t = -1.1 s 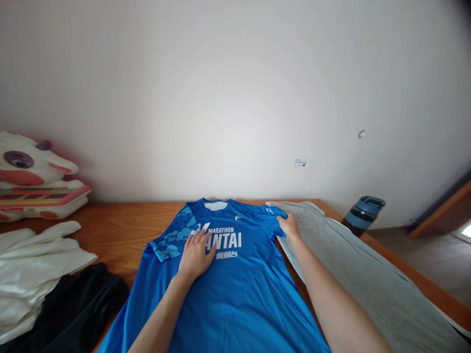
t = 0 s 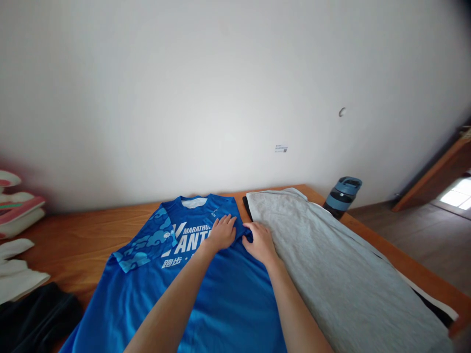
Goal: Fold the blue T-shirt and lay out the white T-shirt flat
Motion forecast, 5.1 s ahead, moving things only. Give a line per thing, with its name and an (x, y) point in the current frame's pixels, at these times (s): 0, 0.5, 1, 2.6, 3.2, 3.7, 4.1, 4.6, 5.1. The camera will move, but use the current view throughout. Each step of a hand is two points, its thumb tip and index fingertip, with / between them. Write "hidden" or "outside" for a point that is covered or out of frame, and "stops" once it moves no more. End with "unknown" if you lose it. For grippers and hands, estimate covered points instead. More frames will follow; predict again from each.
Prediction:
blue marathon T-shirt: (195, 279) (189, 268) (194, 277) (179, 332) (184, 300) (186, 329) outside outside (190, 344)
left hand: (235, 227)/(238, 218) (243, 210)/(240, 204) (211, 217)/(218, 213) outside outside unknown
right hand: (249, 237)/(244, 225) (240, 232)/(238, 227) (237, 236)/(236, 229) (292, 350)/outside (292, 318)/(266, 310) (298, 347)/(293, 333) (316, 336)/(303, 314) (247, 242)/(251, 246) (229, 241)/(228, 232)

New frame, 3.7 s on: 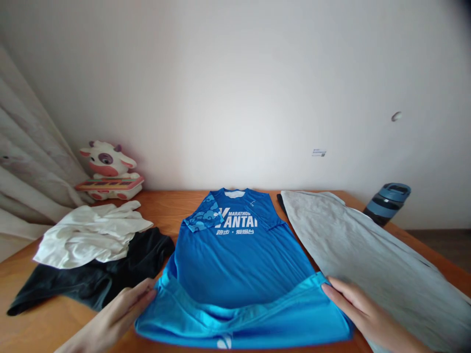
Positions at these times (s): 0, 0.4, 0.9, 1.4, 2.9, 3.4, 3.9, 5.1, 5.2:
blue marathon T-shirt: (237, 270) (237, 300) (232, 290) (237, 283) (234, 280) (238, 279) (224, 283) (234, 269) (235, 269)
right hand: (324, 294)/(320, 293) (341, 291)/(330, 284) (281, 227)/(284, 232) (266, 222)/(265, 216) (304, 292)/(317, 299) (311, 297)/(317, 297) (303, 294)/(302, 286) unknown

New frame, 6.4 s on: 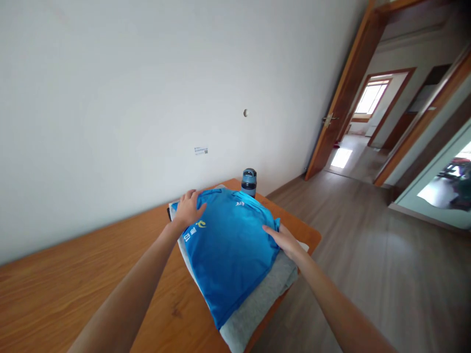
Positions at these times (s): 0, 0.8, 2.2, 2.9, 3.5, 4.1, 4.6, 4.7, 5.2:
blue marathon T-shirt: (230, 247) (227, 251) (226, 282) hidden hidden hidden hidden hidden hidden
left hand: (204, 201)/(200, 191) (233, 325)/(233, 324) outside/(102, 351) outside outside unknown
right hand: (262, 222)/(263, 220) (278, 228)/(279, 217) (231, 288)/(227, 263) (57, 348)/(86, 322) (76, 341)/(97, 321) outside/(90, 332) outside/(77, 345) outside/(76, 347) (70, 320)/(85, 305)

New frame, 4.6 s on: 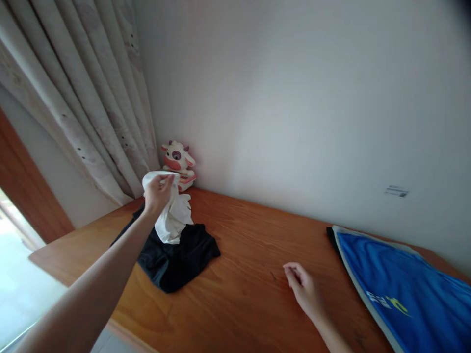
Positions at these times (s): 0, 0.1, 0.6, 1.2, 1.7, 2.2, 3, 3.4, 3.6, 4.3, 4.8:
white T-shirt with dark print: (169, 208) (178, 194) (243, 234) (264, 240) (278, 251) (285, 278) (292, 277) (300, 280) (304, 277) (305, 270) (298, 270)
left hand: (172, 174)/(170, 179) (208, 181)/(205, 183) (282, 275)/(298, 266) (256, 242)/(259, 238) (255, 245)/(252, 248) (257, 237)/(252, 239) (278, 261)/(286, 258) (281, 275)/(276, 243) (269, 270)/(268, 255) (249, 221)/(244, 230) (251, 225)/(256, 229)
right hand: (285, 267)/(282, 269) (284, 266)/(282, 270) (290, 253)/(287, 250) (319, 255)/(317, 257) (297, 261)/(300, 255) (321, 253)/(322, 271) (285, 271)/(284, 251) (335, 258)/(326, 267) (344, 255)/(336, 260) (337, 260)/(332, 271) (296, 269)/(301, 259)

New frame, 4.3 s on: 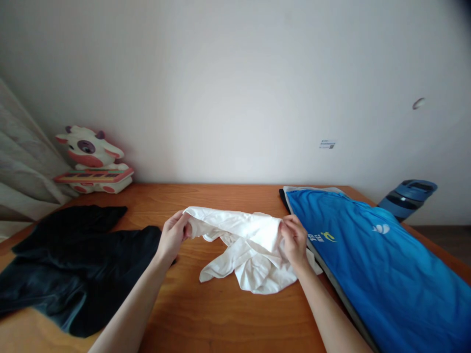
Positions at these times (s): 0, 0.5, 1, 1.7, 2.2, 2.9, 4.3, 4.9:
white T-shirt with dark print: (249, 245) (244, 247) (256, 247) (245, 240) (237, 223) (219, 270) (216, 267) (207, 254)
left hand: (191, 210)/(189, 221) (194, 214)/(202, 216) (224, 235)/(220, 222) (205, 219)/(204, 218) (180, 215)/(182, 215) (217, 237)/(214, 220) (195, 255)/(194, 259) (195, 223)/(192, 221)
right hand: (280, 223)/(279, 233) (246, 243)/(251, 231) (288, 216)/(282, 212) (279, 219)/(282, 216) (291, 216)/(294, 215) (273, 226)/(270, 222) (287, 245)/(293, 248) (268, 222)/(266, 220)

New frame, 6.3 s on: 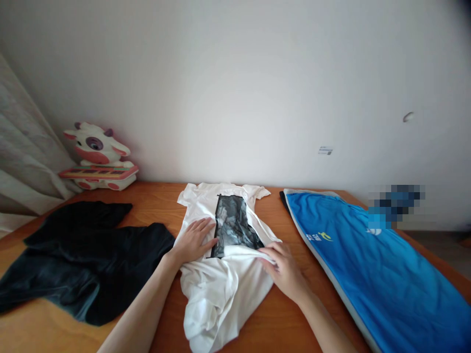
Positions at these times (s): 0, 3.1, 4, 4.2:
white T-shirt with dark print: (227, 253) (237, 279) (239, 272) (239, 269)
left hand: (216, 240)/(217, 224) (155, 317)/(143, 324) (186, 232)/(176, 238) (186, 228)/(179, 232)
right hand: (263, 257)/(259, 252) (338, 332)/(340, 332) (276, 236)/(285, 239) (279, 221)/(280, 230)

